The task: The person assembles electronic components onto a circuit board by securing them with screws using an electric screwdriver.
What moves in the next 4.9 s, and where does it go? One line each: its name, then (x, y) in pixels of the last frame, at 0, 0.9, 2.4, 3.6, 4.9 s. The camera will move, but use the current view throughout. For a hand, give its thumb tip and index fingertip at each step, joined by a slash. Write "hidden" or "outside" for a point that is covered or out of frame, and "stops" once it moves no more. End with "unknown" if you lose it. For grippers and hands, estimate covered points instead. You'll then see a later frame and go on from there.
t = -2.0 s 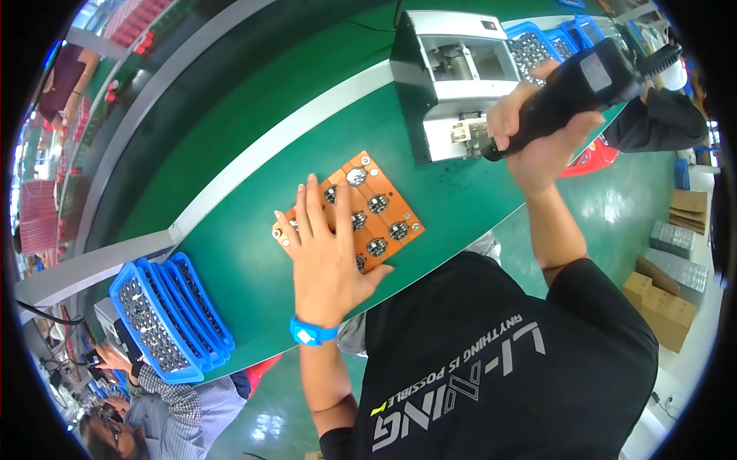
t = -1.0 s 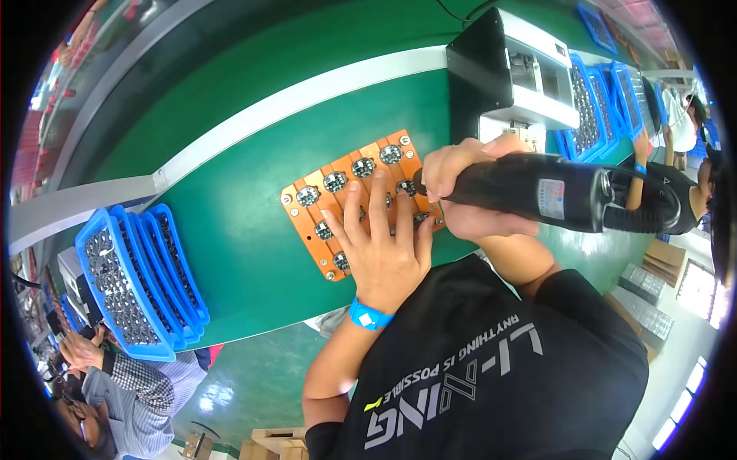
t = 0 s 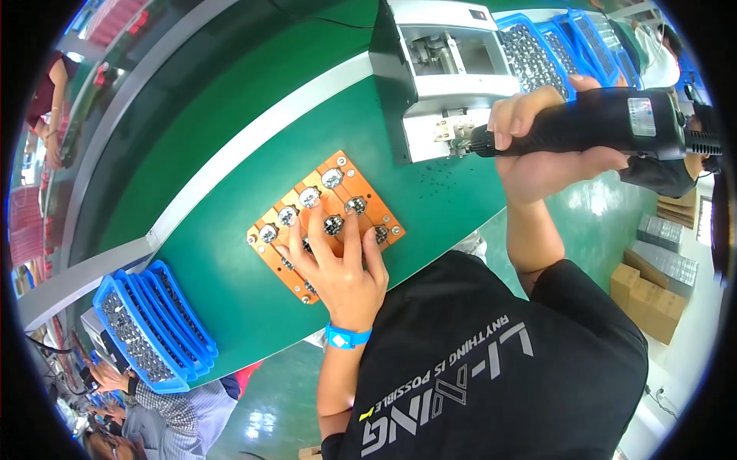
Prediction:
black electric screwdriver: (590, 127) (427, 163) (612, 168) (487, 158) (425, 172)
left hand: (368, 233)/(354, 218) (365, 248)/(349, 238) (334, 229)/(331, 217) (335, 253)/(324, 241) (335, 245)/(322, 235)
right hand: (634, 183)/(569, 73) (470, 210)/(376, 127) (660, 255)/(655, 142) (559, 216)/(438, 79) (484, 224)/(375, 137)

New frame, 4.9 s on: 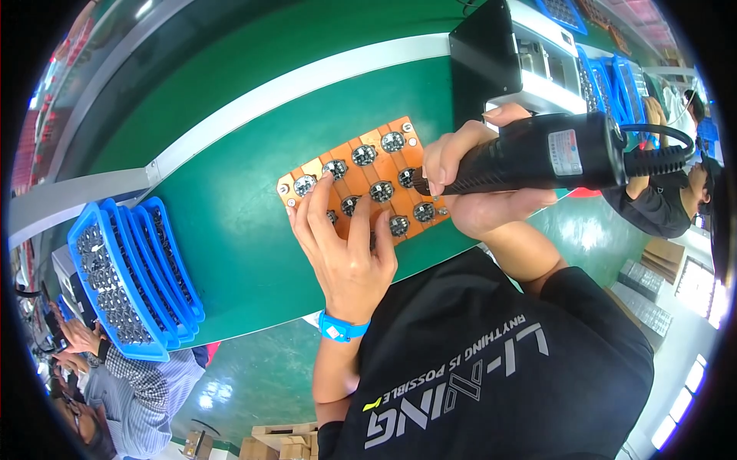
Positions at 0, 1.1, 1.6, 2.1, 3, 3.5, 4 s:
black electric screwdriver: (530, 155) (630, 163) (634, 150) (545, 193) (490, 163) (525, 140) (636, 160)
left hand: (379, 214)/(369, 199) (375, 227)/(371, 208) (375, 226)/(366, 206) (379, 219)/(372, 201) (381, 211)/(380, 196) (379, 208)/(383, 195) (376, 207)/(379, 199)
right hand: (569, 216)/(486, 109) (658, 231)/(630, 93) (659, 192)/(618, 102) (571, 260)/(509, 127) (517, 230)/(430, 122) (576, 215)/(476, 70) (657, 202)/(620, 110)

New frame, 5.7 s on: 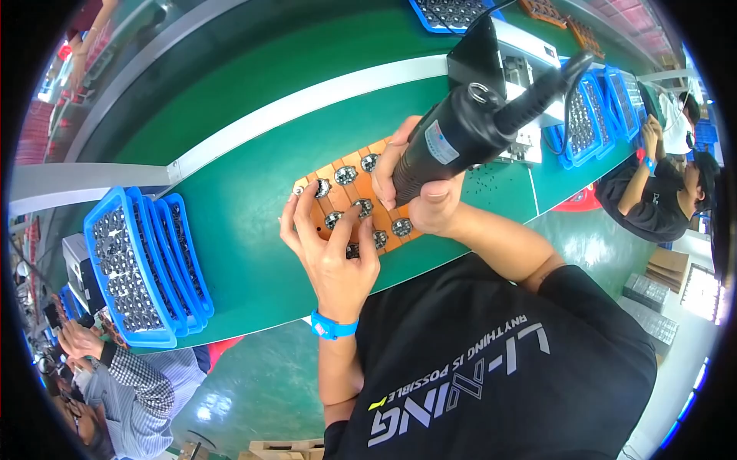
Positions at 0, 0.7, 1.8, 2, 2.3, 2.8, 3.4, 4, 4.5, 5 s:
black electric screwdriver: (443, 144) (618, 151) (466, 172) (457, 172) (441, 181) (427, 139) (614, 142) (528, 164) (433, 156) (400, 175)
left hand: (364, 223)/(360, 212) (364, 224)/(361, 211) (369, 226)/(362, 214) (368, 226)/(363, 212) (368, 226)/(362, 213) (371, 226)/(365, 211) (366, 233)/(356, 215) (360, 240)/(354, 213) (355, 245)/(353, 212) (354, 241)/(350, 216)
right hand: (442, 198)/(395, 133) (646, 193)/(609, 109) (508, 228)/(421, 123) (498, 227)/(411, 125) (460, 245)/(393, 138) (435, 199)/(379, 106) (642, 174)/(603, 101) (577, 206)/(491, 104) (473, 200)/(389, 122) (398, 239)/(350, 158)

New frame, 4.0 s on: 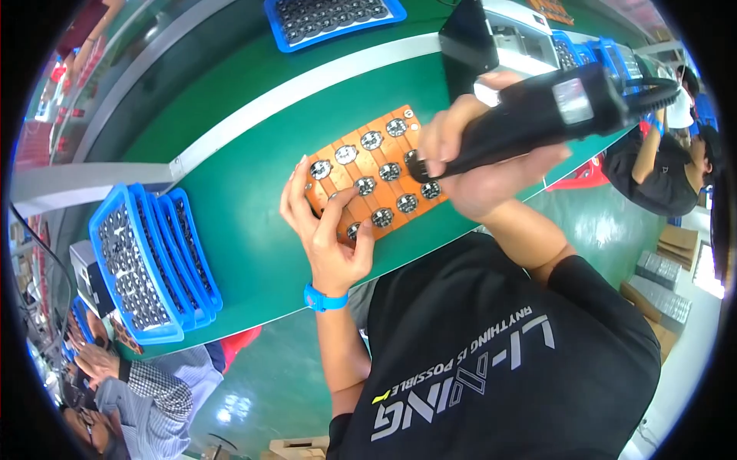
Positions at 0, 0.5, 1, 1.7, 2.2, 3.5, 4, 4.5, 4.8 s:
black electric screwdriver: (524, 122) (425, 121) (394, 142) (617, 96) (593, 91) (388, 174) (336, 128) (560, 59) (587, 62)
left hand: (364, 221)/(356, 194) (359, 227)/(354, 194) (358, 223)/(351, 197) (337, 212)/(335, 205) (336, 216)/(333, 208) (340, 212)/(337, 205) (342, 212)/(339, 205) (224, 238)/(213, 221) (252, 145)/(247, 130)
right hand: (580, 161)/(479, 66) (470, 157)/(379, 95) (396, 204)/(343, 134) (654, 132)/(603, 57) (632, 114)/(567, 57) (408, 228)/(326, 147) (345, 178)/(300, 122) (614, 111)/(493, 4) (626, 106)/(560, 20)

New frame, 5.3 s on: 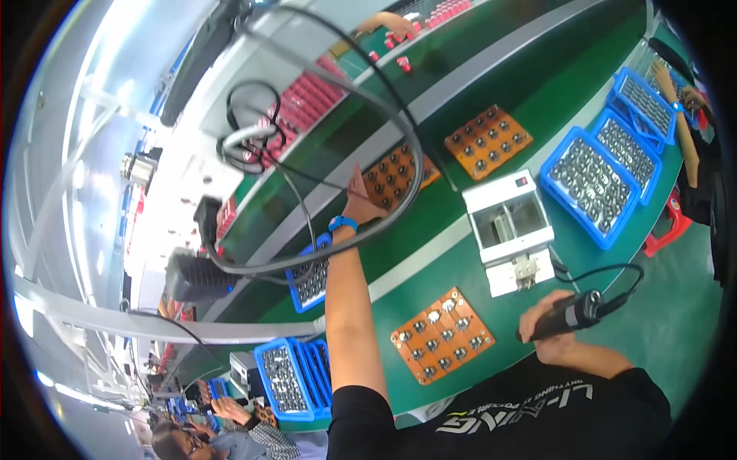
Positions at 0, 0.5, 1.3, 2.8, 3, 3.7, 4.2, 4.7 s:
black electric screwdriver: (564, 316) (575, 289) (597, 250) (432, 341) (433, 343) (417, 334) (405, 345) (404, 333)
orange fixture board with twelve round components: (397, 176) (380, 225) (362, 324) (364, 346) stops
left hand: (391, 212)/(356, 164) (384, 263)/(331, 224) (392, 351)/(334, 349) (454, 362)/(423, 347) (452, 361)/(412, 346) (453, 361)/(418, 345) (450, 363)/(417, 347) (451, 366)/(401, 350)
right hand: (573, 339)/(547, 298) (589, 305)/(555, 272) (637, 295)/(588, 210) (464, 368)/(407, 309) (465, 378)/(410, 314) (446, 355)/(393, 313) (425, 374)/(387, 324) (410, 363)/(393, 309)

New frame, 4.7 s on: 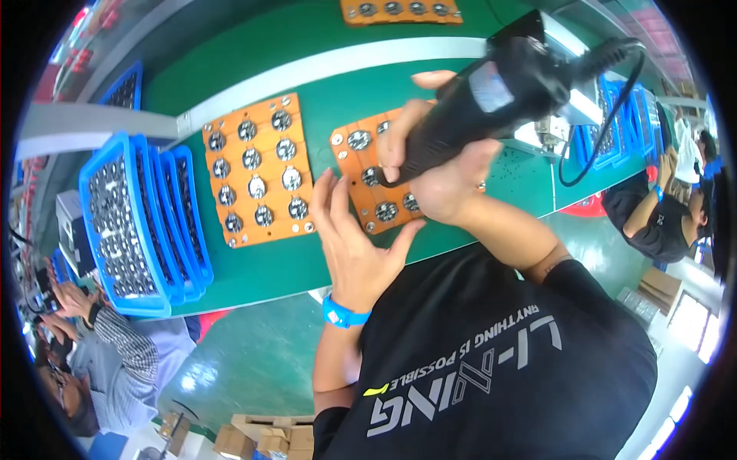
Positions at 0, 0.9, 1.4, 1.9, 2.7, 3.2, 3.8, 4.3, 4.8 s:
black electric screwdriver: (474, 109) (645, 159) (597, 137) (570, 127) (586, 103) (649, 163) (580, 104) (544, 83) (520, 57)
left hand: (416, 220)/(348, 174) (427, 221)/(441, 111) (447, 202)/(438, 142) (450, 198)/(439, 143) (455, 205)/(446, 147) (445, 192)/(439, 141) (440, 180)/(434, 125) stops
right hand: (517, 167)/(414, 73) (663, 200)/(631, 118) (620, 192)/(585, 85) (591, 189)/(544, 75) (603, 145)/(543, 52) (669, 208)/(641, 122) (611, 144)/(548, 60) (571, 110)/(507, 53) (537, 80)/(476, 47)

